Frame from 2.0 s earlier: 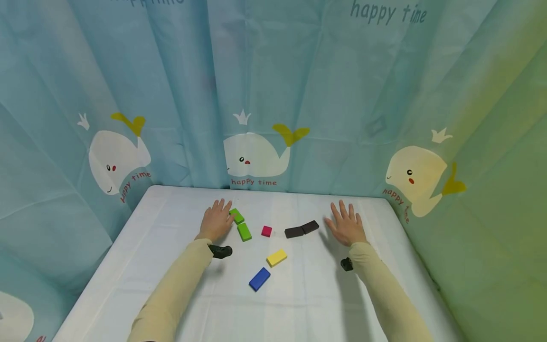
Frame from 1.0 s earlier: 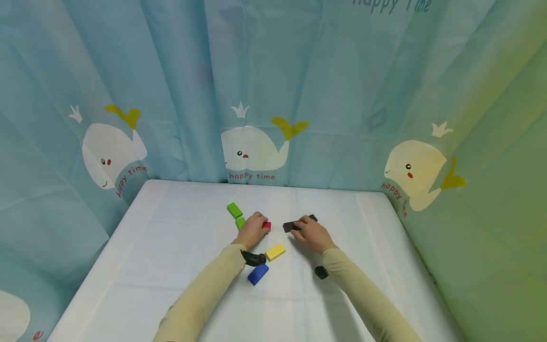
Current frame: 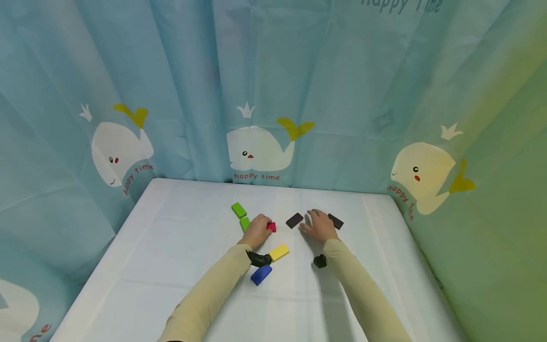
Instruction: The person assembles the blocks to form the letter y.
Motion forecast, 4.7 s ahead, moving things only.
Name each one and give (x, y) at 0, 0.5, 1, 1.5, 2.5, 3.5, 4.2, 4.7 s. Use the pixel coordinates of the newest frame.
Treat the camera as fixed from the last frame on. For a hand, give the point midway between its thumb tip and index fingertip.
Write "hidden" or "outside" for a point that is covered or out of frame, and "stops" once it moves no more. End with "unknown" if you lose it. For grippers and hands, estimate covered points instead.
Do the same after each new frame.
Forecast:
small red square block: (272, 227) (273, 226) (289, 226) (293, 226) (298, 227) stops
dark brown rectangular block: (294, 220) (298, 221) (316, 219) (314, 222) (318, 222) (313, 222) stops
left hand: (282, 227) (284, 227) (299, 225) (306, 227) (311, 223) (313, 229) stops
right hand: (315, 219) (308, 220) (325, 220) (323, 222) (327, 223) (322, 222) stops

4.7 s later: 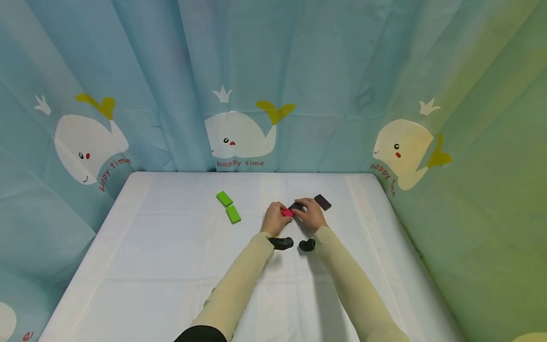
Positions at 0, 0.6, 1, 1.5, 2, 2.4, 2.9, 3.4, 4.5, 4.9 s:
dark brown rectangular block: (322, 202) (322, 202) (322, 202) (322, 201) (318, 202) (317, 202) (316, 199) (310, 198) stops
right hand: (305, 205) (305, 206) (311, 199) (335, 198) (327, 200) (324, 201) (323, 197) (318, 196) stops

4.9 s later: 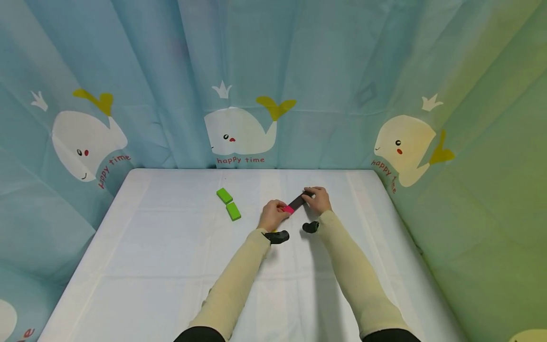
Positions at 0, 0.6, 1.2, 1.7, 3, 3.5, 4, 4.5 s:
green rectangular block: (233, 211) (233, 211) (233, 211) (235, 211) (259, 201) (261, 199) (275, 201) (278, 203)
left hand: (299, 210) (291, 205) (245, 210) (246, 212) (269, 200) (272, 197) (284, 199) (288, 200)
right hand: (315, 192) (313, 196) (303, 205) stops

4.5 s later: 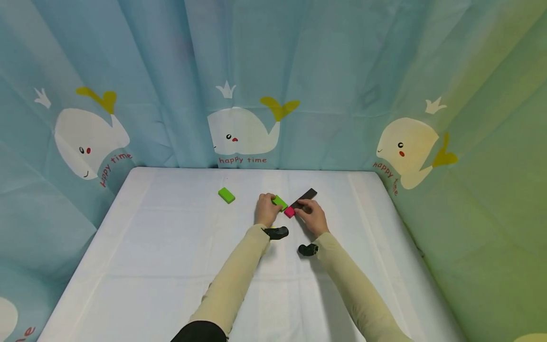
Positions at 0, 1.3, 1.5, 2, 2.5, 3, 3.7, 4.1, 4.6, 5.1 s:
green rectangular block: (227, 195) (227, 195) (227, 195) (226, 194) (225, 193) (238, 197) (247, 193) (255, 191) (258, 192) (266, 192)
left hand: (290, 201) (291, 201) (286, 199) (250, 192) (238, 193) (247, 193) (260, 192) (266, 190) (269, 191) (277, 191)

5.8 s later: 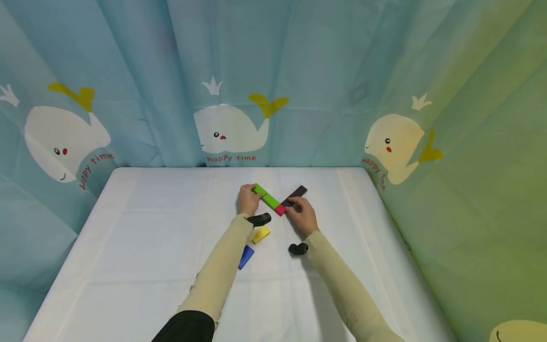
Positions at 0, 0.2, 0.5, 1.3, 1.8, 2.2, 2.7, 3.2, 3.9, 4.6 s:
yellow rectangular block: (262, 234) (262, 234) (262, 234) (262, 234) (262, 234) (261, 236) (262, 234) (266, 223) (270, 219) (272, 217)
left hand: (269, 190) (270, 190) (270, 190) (266, 186) (276, 216) (272, 235) (273, 234) (277, 224) (279, 220) (280, 219)

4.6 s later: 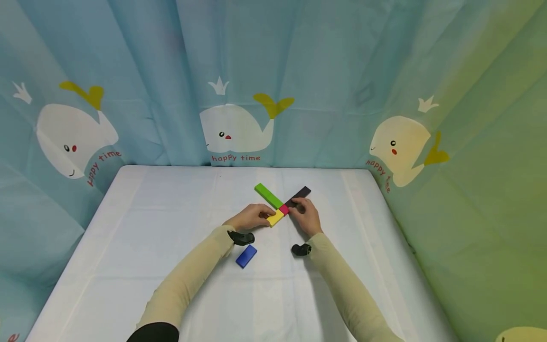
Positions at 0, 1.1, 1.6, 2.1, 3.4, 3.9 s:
left hand: (284, 220) (284, 220) (284, 220) (279, 220) (258, 255) (263, 251)

